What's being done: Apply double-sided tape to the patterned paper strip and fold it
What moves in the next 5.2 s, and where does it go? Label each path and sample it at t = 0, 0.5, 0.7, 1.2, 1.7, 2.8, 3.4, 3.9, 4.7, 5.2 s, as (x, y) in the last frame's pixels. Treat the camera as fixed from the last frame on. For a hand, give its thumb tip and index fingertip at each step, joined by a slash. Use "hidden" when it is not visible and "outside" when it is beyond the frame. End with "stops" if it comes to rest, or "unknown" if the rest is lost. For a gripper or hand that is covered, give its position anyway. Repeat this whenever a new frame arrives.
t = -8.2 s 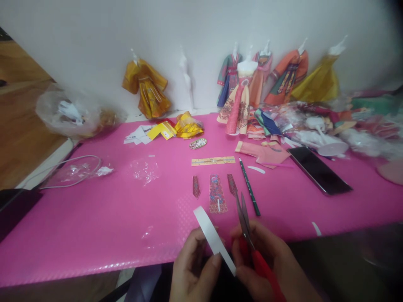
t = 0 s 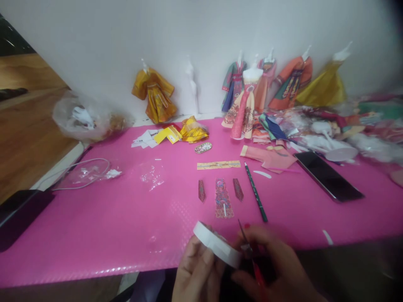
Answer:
white double-sided tape roll: (217, 244) (226, 263) (222, 259) (203, 234) (205, 235) (204, 235) (202, 231) (203, 232) (164, 216) (165, 214)
red-handled scissors: (255, 264) (273, 260) (273, 256) (260, 263) (258, 266) (256, 266) (256, 264) (258, 265) (258, 260) (256, 259)
left hand: (213, 241)/(219, 231) (205, 252)/(209, 252) (216, 253)/(209, 274) (200, 244)/(199, 258) (204, 244)/(203, 260) (204, 244)/(203, 260) (202, 245)/(202, 258) (204, 245)/(203, 258) (179, 220)/(177, 225) (194, 236)/(199, 242)
right hand: (242, 265)/(236, 248) (256, 259)/(250, 245) (254, 266)/(252, 232) (258, 275)/(236, 246) (255, 282)/(234, 250) (251, 282)/(235, 253) (253, 274)/(240, 248) (255, 276)/(239, 245) (257, 261)/(241, 240) (265, 264)/(240, 248)

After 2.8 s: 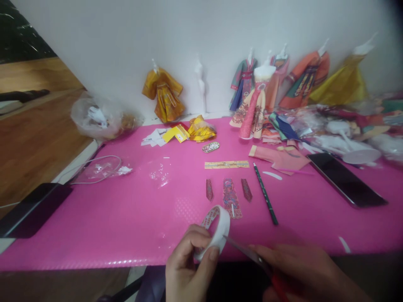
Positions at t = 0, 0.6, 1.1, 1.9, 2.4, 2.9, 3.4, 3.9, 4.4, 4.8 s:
white double-sided tape roll: (213, 233) (211, 230) (212, 230) (172, 213) stops
red-handled scissors: (267, 268) (268, 266) (270, 268) (271, 262) (268, 258) (265, 259) (265, 260) (314, 214) (300, 197) (299, 197)
small white snippet of tape: hidden hidden hidden (225, 225) (221, 230) (221, 234) (222, 235) (219, 223) (222, 230) (217, 232)
left hand: (213, 243)/(213, 258) (212, 244)/(211, 256) (213, 243)/(213, 256) (187, 217)/(185, 222) (203, 233)/(208, 240) (218, 233)/(219, 246) (217, 233)/(220, 245) (214, 228)/(217, 230) (220, 232)/(223, 231) (221, 232)/(226, 232)
right hand: (261, 284)/(245, 254) (263, 277)/(250, 248) (266, 278)/(249, 246) (268, 264)/(250, 241) (275, 267)/(249, 249) (278, 269)/(249, 250) (276, 271)/(247, 253) (305, 221)/(312, 210) (303, 205)/(303, 197) (304, 207)/(304, 200)

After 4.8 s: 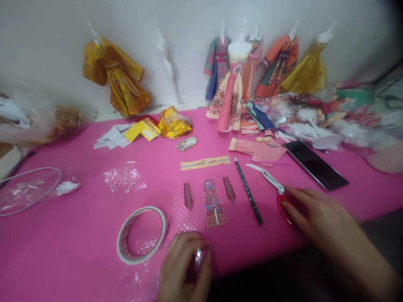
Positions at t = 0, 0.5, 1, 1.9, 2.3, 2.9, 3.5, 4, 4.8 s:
dark green dotted pencil: (248, 191) (248, 191) (248, 191) (259, 192) (267, 176) (262, 183) (266, 190) stops
left hand: (204, 250)/(210, 250) (204, 255)/(210, 251) (220, 253)/(228, 241) (224, 244)/(225, 235) (224, 244)/(224, 236) (227, 249)/(226, 234) (228, 254)/(225, 235) stops
right hand: (285, 200)/(284, 191) (283, 197)/(281, 193) (244, 178)/(247, 179) (242, 184)/(245, 168) (236, 186)/(236, 190) (224, 198)/(226, 200) (226, 198)/(231, 206) stops

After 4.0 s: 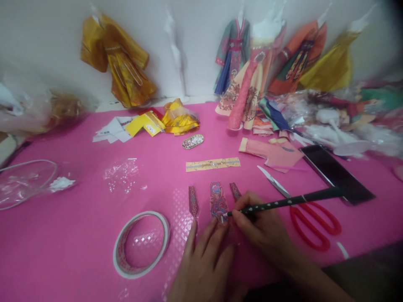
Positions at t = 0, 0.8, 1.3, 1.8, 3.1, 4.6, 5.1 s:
dark green dotted pencil: (285, 202) (284, 202) (283, 203) (284, 203) (287, 205) (295, 205) (291, 208)
left hand: (236, 272)/(234, 248) (235, 272)/(235, 249) (232, 274)/(234, 248) (231, 274)/(234, 248) (230, 274)/(235, 248) (227, 271)/(234, 247) (227, 272)/(234, 246)

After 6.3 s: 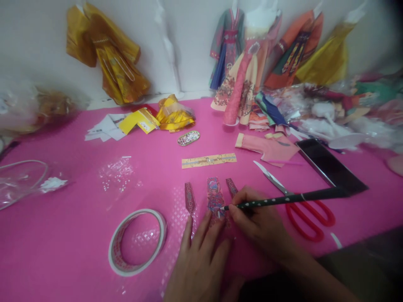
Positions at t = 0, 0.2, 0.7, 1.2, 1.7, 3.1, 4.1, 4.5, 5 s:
dark green dotted pencil: (285, 200) (285, 200) (286, 202) (291, 202) (294, 202) (284, 200) (287, 195) stops
left hand: (230, 266)/(231, 242) (229, 265)/(232, 241) (231, 265)/(233, 242) (229, 266)/(232, 242) (228, 265)/(232, 241) (230, 261)/(232, 242) (232, 263)/(231, 242) (240, 268)/(233, 241) (235, 267)/(232, 240)

